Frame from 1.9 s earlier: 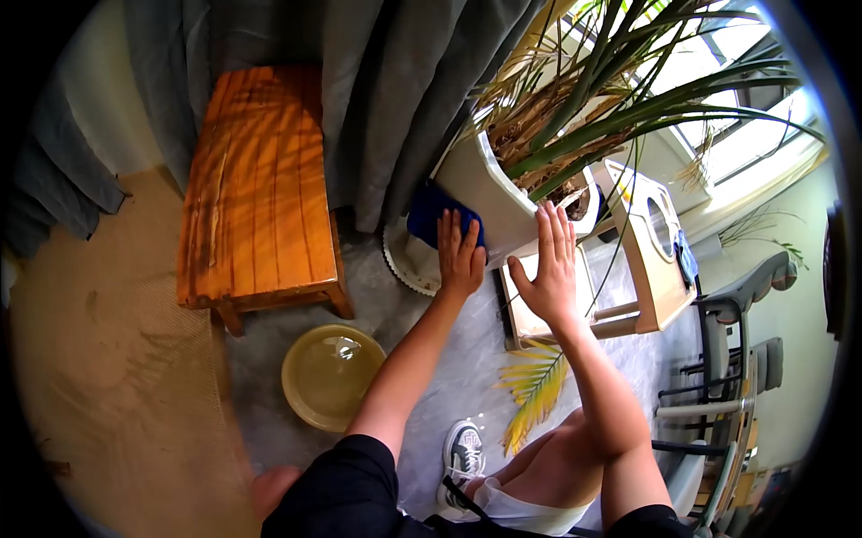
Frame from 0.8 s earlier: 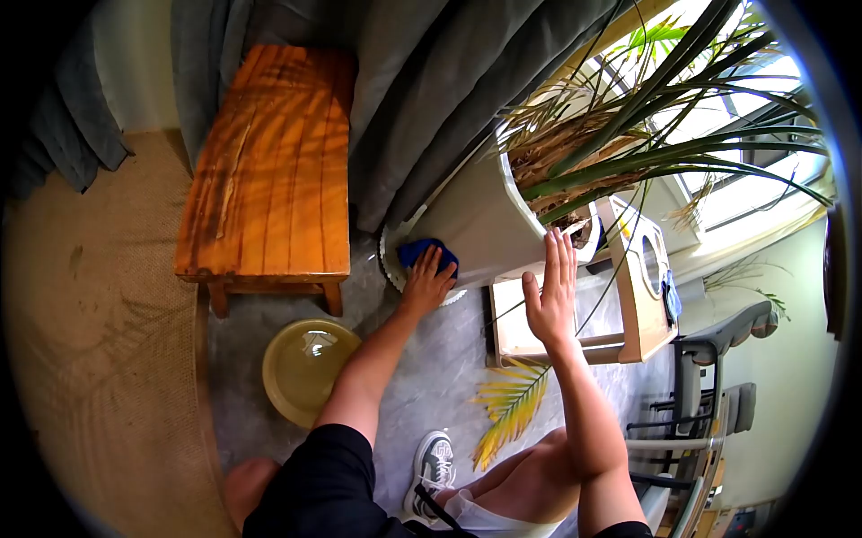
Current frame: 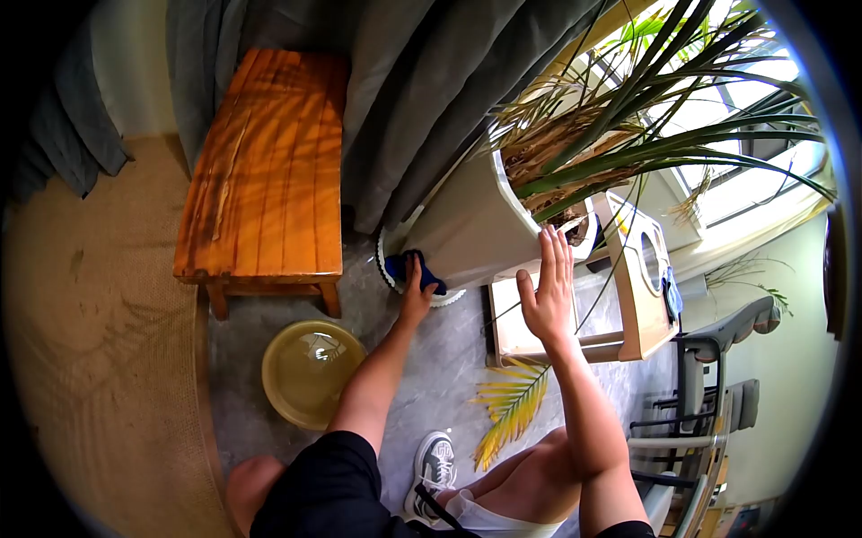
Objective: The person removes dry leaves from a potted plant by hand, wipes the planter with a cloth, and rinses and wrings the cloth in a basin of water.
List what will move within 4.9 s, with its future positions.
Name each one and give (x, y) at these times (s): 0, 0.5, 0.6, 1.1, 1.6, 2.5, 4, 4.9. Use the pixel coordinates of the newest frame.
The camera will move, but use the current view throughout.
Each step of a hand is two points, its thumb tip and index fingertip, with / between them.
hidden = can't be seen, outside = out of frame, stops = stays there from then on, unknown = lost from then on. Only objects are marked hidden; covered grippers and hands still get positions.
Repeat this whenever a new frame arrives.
blue cleaning cloth: (408, 272) (434, 222) (442, 209) (446, 216) (420, 274) (480, 280) (466, 366) (466, 350)
left hand: (436, 285)/(414, 253) (480, 246)/(463, 208) (494, 232)/(477, 192) (490, 232)/(474, 200) (430, 260)/(414, 248) (493, 274)/(471, 263) (473, 357)/(469, 352) (452, 353)/(450, 337)
right hand: (524, 272)/(546, 231) (521, 269)/(546, 228) (522, 270)/(547, 229) (525, 275)/(548, 231) (528, 276)/(549, 232) (528, 277)/(550, 232) (486, 355)/(472, 347) (490, 359)/(485, 350)

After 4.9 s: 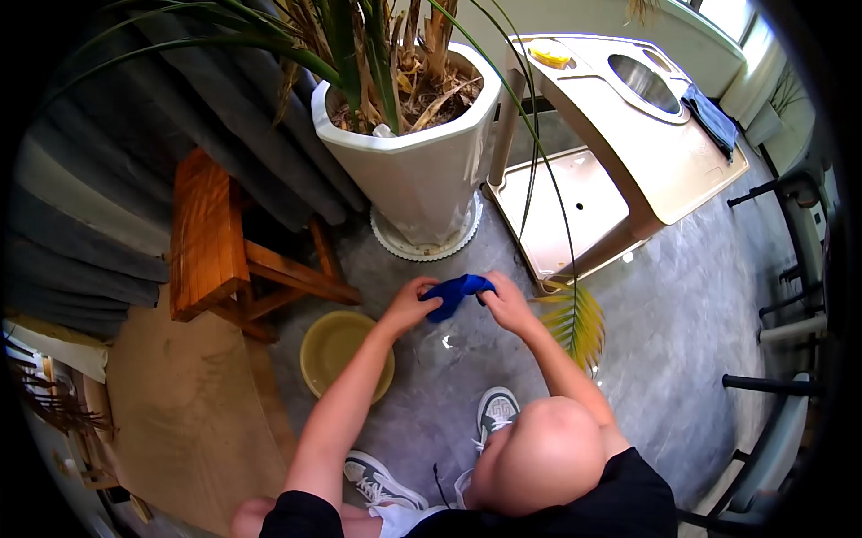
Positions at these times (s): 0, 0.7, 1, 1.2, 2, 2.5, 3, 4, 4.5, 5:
blue cleaning cloth: (454, 292) (449, 302) (490, 221) (475, 216) (457, 249) (432, 261) (381, 249) (381, 250) (438, 263) (459, 265)
left hand: (440, 301)/(439, 284) (426, 278)/(431, 270) (420, 293)/(425, 290) (412, 300)/(419, 298) (415, 294)/(420, 289) (415, 297)/(421, 292) (395, 305)/(401, 300) (393, 316)/(400, 309) (420, 312)/(428, 307) (416, 313)/(424, 308)
right hand: (481, 294)/(478, 285) (448, 297)/(444, 293) (488, 229)/(494, 215) (481, 225)/(477, 208) (468, 258)/(462, 243) (443, 276)/(434, 256) (382, 257)/(378, 245) (379, 256)/(377, 249) (445, 272)/(434, 259) (462, 272)/(460, 255)

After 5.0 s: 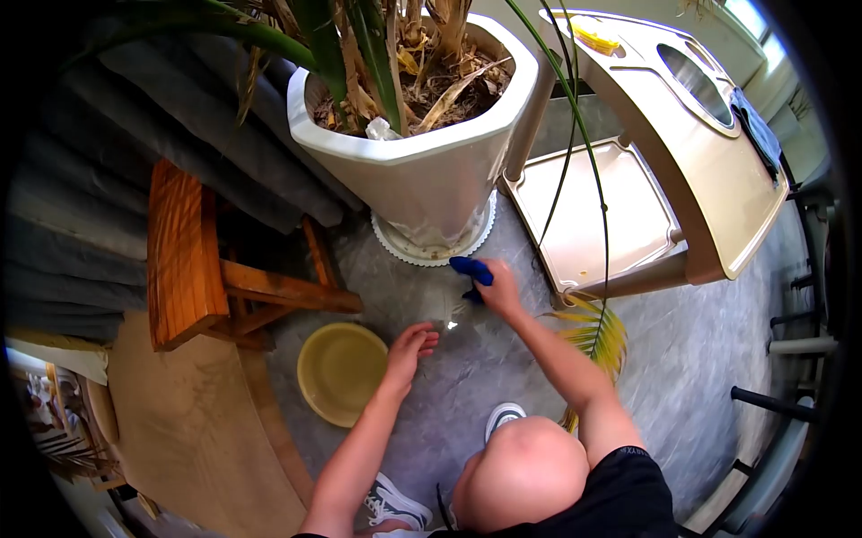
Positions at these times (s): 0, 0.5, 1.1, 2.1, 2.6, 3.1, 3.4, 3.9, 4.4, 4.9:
blue cleaning cloth: (471, 273) (461, 242) (450, 236) (447, 227) (453, 208) (477, 196) (519, 144) (524, 129) (518, 129) (375, 159)
left hand: (423, 332)/(431, 325) (443, 276)/(430, 254) (439, 267)/(433, 248) (392, 302)/(389, 270) (443, 272)/(420, 236) (415, 285)/(389, 243) (412, 295)/(389, 253) (421, 297)/(411, 257) (420, 309)/(412, 271) (384, 324)/(375, 294)
right hand: (475, 282)/(473, 262) (483, 229)/(467, 226) (486, 224)/(452, 220) (424, 249)/(420, 234) (426, 236)/(425, 217) (437, 225)/(469, 193) (517, 157)/(540, 113) (545, 117)/(531, 88) (493, 156)/(520, 112) (346, 206)/(332, 186)

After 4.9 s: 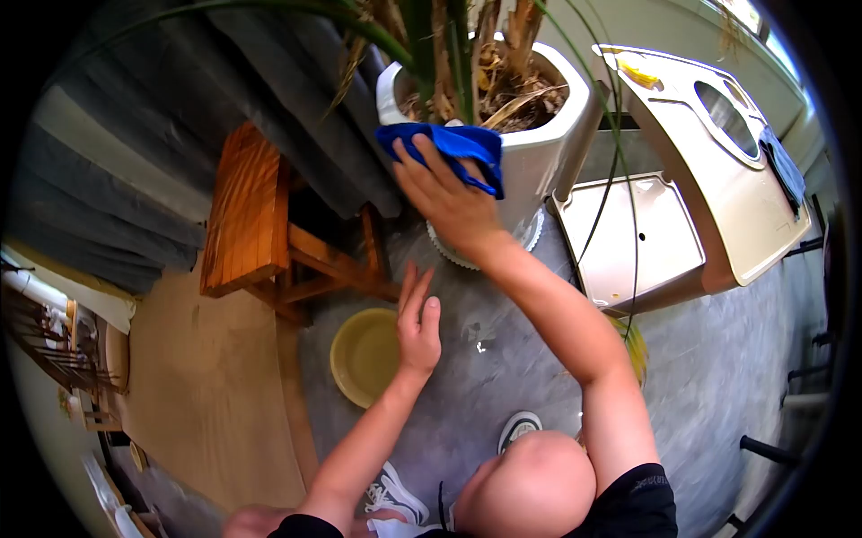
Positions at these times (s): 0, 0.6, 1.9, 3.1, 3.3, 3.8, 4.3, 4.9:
blue cleaning cloth: (451, 151) (412, 350) (385, 353) (365, 355) (365, 353) (372, 363) (364, 348) (367, 364)
left hand: (432, 299)/(428, 272) (383, 341)/(390, 337) (376, 335)/(380, 336) (361, 341)/(376, 336) (359, 340)/(375, 336) (365, 342)/(377, 342) (354, 335)/(373, 335) (363, 349)/(362, 354)
right hand: (421, 185)/(412, 167) (422, 302)/(396, 324) (382, 332)/(387, 334) (370, 334)/(370, 340) (371, 335)/(376, 340) (373, 342)/(375, 351) (365, 336)/(368, 341) (377, 346)/(365, 348)

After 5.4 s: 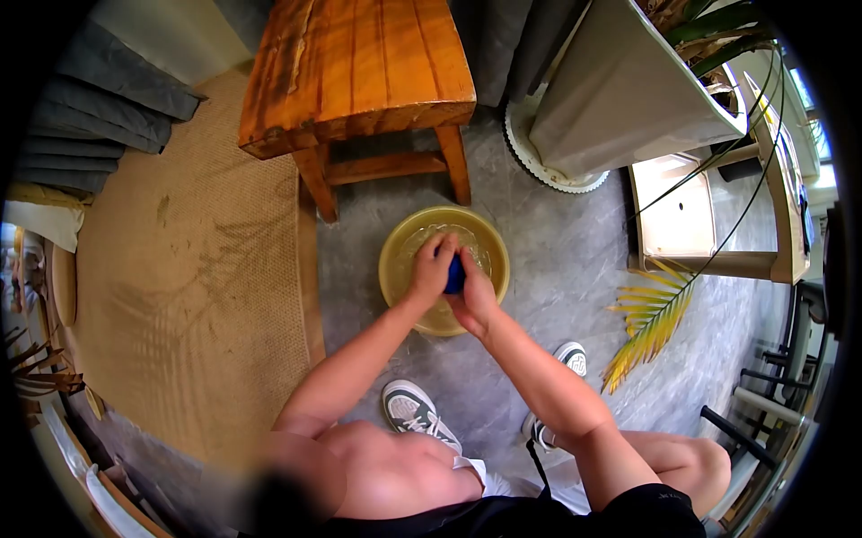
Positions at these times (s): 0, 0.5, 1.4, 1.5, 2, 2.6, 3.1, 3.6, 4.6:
blue cleaning cloth: (454, 274) (439, 276) (448, 284) (451, 281) (457, 281) (444, 258) (449, 265) (434, 267) (442, 294)
left hand: (455, 240)/(455, 246) (447, 248)/(439, 247) (445, 251)/(462, 261) (444, 255)/(463, 265) (426, 278)/(405, 245) (441, 261)/(429, 248) (434, 246)/(446, 237) (443, 258)/(440, 253) (438, 256)/(445, 264)
right hand: (463, 250)/(446, 247) (468, 254)/(471, 244) (448, 283)/(446, 265) (452, 285)/(448, 257) (482, 265)/(482, 241) (447, 256)/(454, 243) (441, 269)/(449, 249) (447, 250)/(438, 252) (447, 259)/(435, 265)

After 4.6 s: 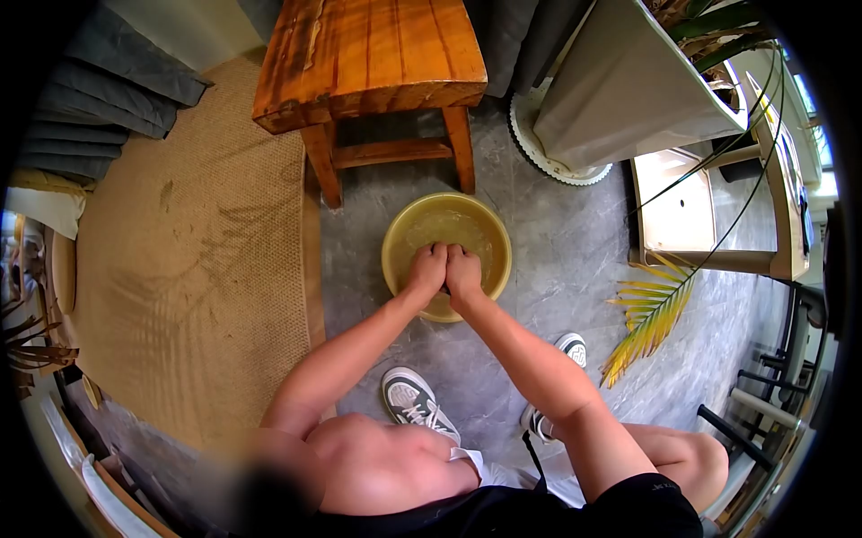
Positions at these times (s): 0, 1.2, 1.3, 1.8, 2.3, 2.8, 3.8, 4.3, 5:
blue cleaning cloth: (444, 280) (466, 247) (471, 253) (479, 247) (487, 249) (528, 238) (497, 215) (481, 209) (474, 236)
left hand: (441, 242)/(448, 250) (455, 248)/(453, 227) (458, 254)/(455, 240) (428, 231)/(456, 210) (461, 254)/(434, 143) (430, 243)/(408, 193) (406, 213)/(403, 173) (483, 239)/(466, 182) (432, 206)/(444, 185)
right hand: (450, 245)/(438, 251) (472, 257)/(471, 236) (479, 253)/(475, 236) (521, 264)/(518, 208) (581, 266)/(522, 222) (602, 232)/(595, 204) (590, 213)/(595, 207) (463, 255)/(486, 197) (511, 211)/(523, 205)

